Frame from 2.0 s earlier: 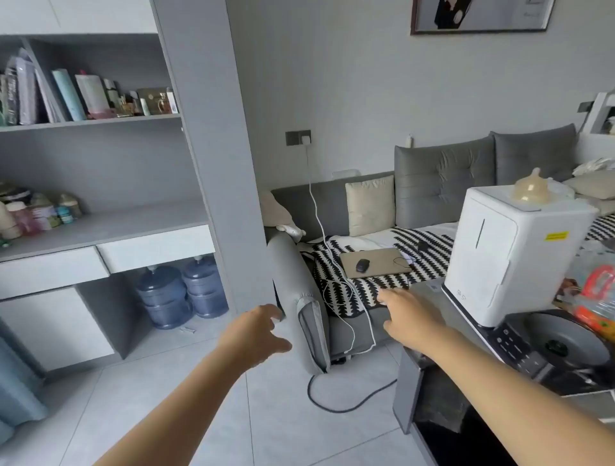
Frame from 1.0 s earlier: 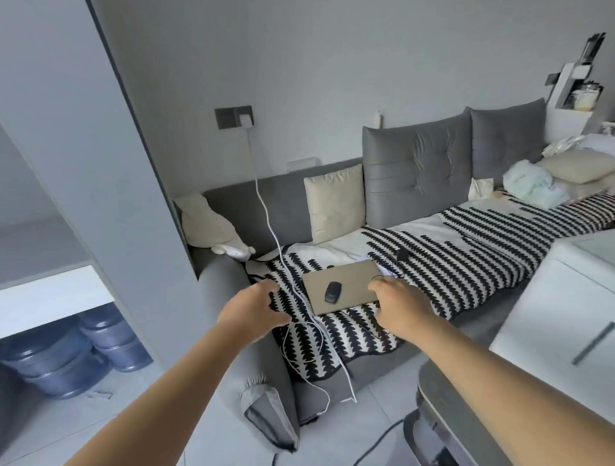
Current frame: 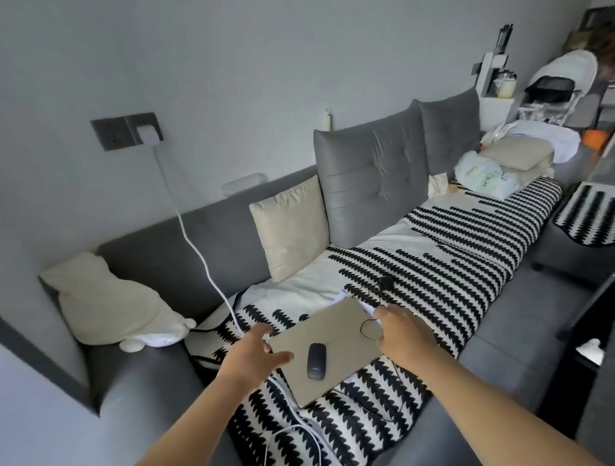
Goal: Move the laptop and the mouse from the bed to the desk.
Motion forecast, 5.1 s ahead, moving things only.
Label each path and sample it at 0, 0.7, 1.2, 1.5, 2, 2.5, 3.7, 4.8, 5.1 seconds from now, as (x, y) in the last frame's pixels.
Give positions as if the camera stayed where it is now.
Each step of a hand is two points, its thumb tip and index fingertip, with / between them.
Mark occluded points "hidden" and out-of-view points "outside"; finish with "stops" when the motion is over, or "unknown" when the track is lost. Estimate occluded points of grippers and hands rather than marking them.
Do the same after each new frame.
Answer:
gold ASUS laptop: (329, 350) (329, 350) (329, 350) (329, 350) (329, 350) hidden (331, 342) (341, 299) (334, 287)
black wireless mouse: (316, 360) (316, 360) (316, 360) (316, 360) (316, 360) hidden (318, 357) (319, 316) (306, 308)
black laptop charger with cable: (386, 283) (386, 283) (386, 283) (386, 283) (386, 283) hidden (377, 283) (382, 275) (384, 258)
left hand: (294, 352)/(273, 327) (308, 326)/(279, 321) unknown
right hand: (383, 330)/(377, 314) (386, 298)/(388, 290) unknown

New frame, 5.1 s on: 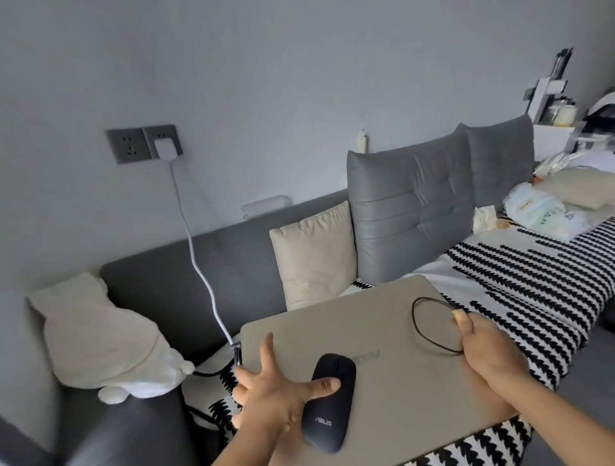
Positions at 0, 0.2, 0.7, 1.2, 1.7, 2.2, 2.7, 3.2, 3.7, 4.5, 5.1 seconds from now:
gold ASUS laptop: (370, 365) (352, 384) outside hidden hidden hidden hidden hidden hidden hidden outside
black wireless mouse: (329, 402) (296, 434) outside hidden hidden hidden hidden hidden hidden hidden hidden
black laptop charger with cable: (440, 325) (442, 329) (408, 381) outside hidden hidden hidden hidden hidden outside outside
left hand: (345, 385)/(267, 329) (316, 414)/(227, 333) outside unknown
right hand: (462, 306)/(454, 320) (473, 307)/(461, 322) (453, 355)/(451, 377) outside unknown

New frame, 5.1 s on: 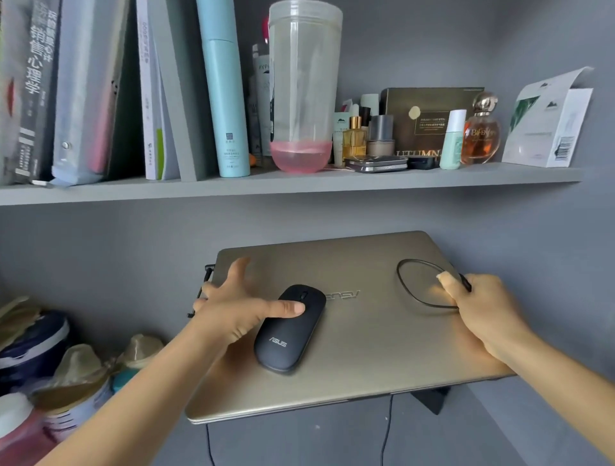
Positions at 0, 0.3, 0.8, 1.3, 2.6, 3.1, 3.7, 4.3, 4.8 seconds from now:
gold ASUS laptop: (343, 309) (341, 285) (336, 323) (331, 365) outside outside outside outside outside
black wireless mouse: (290, 327) (292, 296) (291, 333) (284, 385) outside outside outside outside outside
black laptop charger with cable: (431, 397) (432, 384) (421, 308) (413, 353) (426, 415) stops
left hand: (309, 309)/(254, 251) (306, 279)/(261, 228) (302, 314)/(264, 268) (298, 370)/(257, 313) outside/(249, 418) outside/(252, 428) outside/(248, 428) outside/(248, 420) outside/(245, 420)
right hand: (442, 270)/(454, 302) (436, 256)/(442, 285) (423, 293)/(426, 318) (420, 338)/(426, 354) (414, 428)/(425, 434) (416, 450)/(424, 460) (405, 450)/(415, 456) (402, 443)/(413, 447) (398, 450)/(413, 455)

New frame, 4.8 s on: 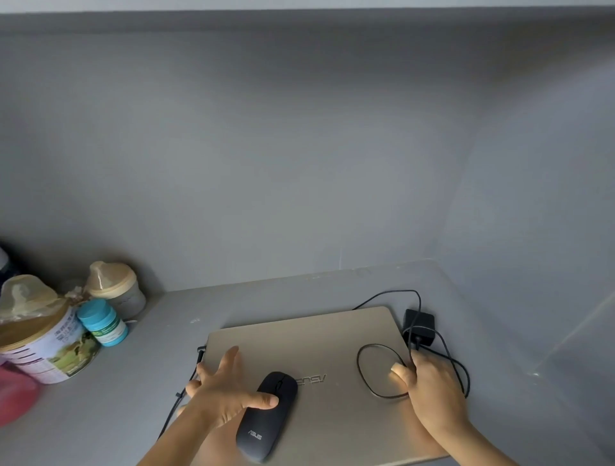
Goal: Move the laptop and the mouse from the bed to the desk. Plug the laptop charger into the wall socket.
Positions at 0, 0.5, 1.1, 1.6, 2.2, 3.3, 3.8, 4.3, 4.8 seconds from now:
black wireless mouse: (267, 415) (268, 413) (272, 409) (281, 401) (296, 392) (302, 383) (386, 368) (438, 364) (446, 379)
left hand: (280, 398)/(234, 342) (282, 398)/(232, 352) (280, 389)/(231, 353) (296, 416)/(260, 366) (307, 383)/(290, 381) (311, 371)/(295, 377) (247, 374)/(214, 367) (240, 373)/(199, 374) (241, 373)/(202, 379)
right hand: (395, 360)/(409, 362) (457, 365)/(469, 374) (474, 356)/(490, 360) (386, 396)/(376, 357) (318, 370)/(317, 357) (279, 406)/(316, 384) (369, 387)/(404, 347) (425, 381)/(452, 345) (441, 406)/(457, 360)

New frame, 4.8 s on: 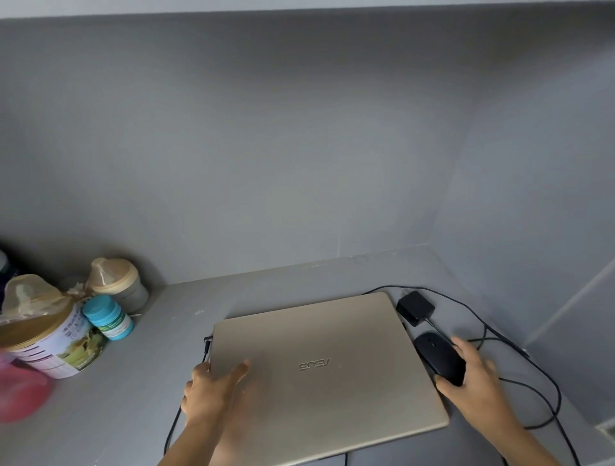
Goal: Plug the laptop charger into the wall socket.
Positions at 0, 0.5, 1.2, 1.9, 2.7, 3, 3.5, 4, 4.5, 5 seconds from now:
gold ASUS laptop: (316, 371) (316, 371) (317, 375) (311, 373) (226, 366) (199, 366) (212, 348) (252, 337) (251, 360) (253, 436)
left hand: (248, 361)/(210, 368) (245, 355)/(211, 366) (247, 363)/(222, 386) (239, 358)/(217, 380) (161, 343)/(134, 369) (135, 340)/(99, 378) (149, 335)/(109, 372) (198, 320)/(155, 350) (204, 332)/(174, 353) (200, 353)/(167, 371)
right hand: (438, 383)/(452, 341) (417, 345)/(437, 327) (386, 322)/(405, 319) (372, 317)/(395, 320) (292, 296)/(322, 289) (271, 296)/(301, 290) (283, 291)/(306, 283) (322, 287)/(341, 280) (336, 295)/(351, 285) (392, 301)/(409, 288)

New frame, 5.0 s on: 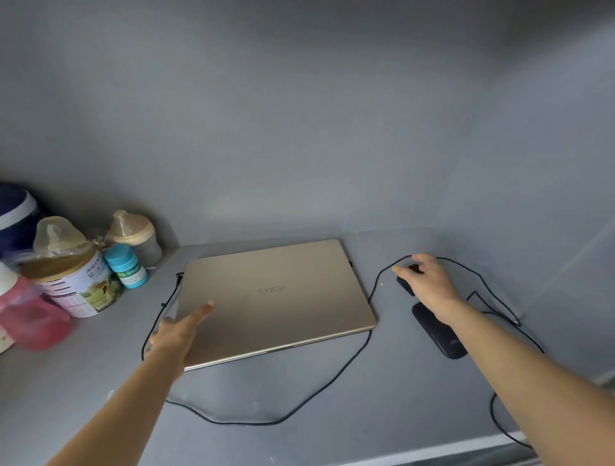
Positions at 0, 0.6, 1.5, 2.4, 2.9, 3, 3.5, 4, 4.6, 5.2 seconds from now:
gold ASUS laptop: (272, 298) (272, 298) (272, 298) (272, 298) (272, 298) (272, 298) (293, 324) (299, 313) (310, 309) (315, 308)
left hand: (212, 300)/(178, 320) (222, 318)/(195, 332) (228, 310)/(182, 330) (226, 322)/(188, 314) (240, 332)/(210, 319) (241, 339)/(208, 318) (255, 300)/(210, 278) (256, 309)/(204, 305) (279, 313)/(224, 299) (277, 319)/(224, 300)
right hand: (394, 266)/(411, 257) (407, 297)/(410, 289) (349, 295)/(367, 281) (353, 311)/(373, 333) (370, 333)/(392, 352) (373, 336)/(393, 353) (412, 283)/(428, 279) (371, 296)/(378, 296) (373, 290)/(392, 273) (411, 278)/(419, 269)

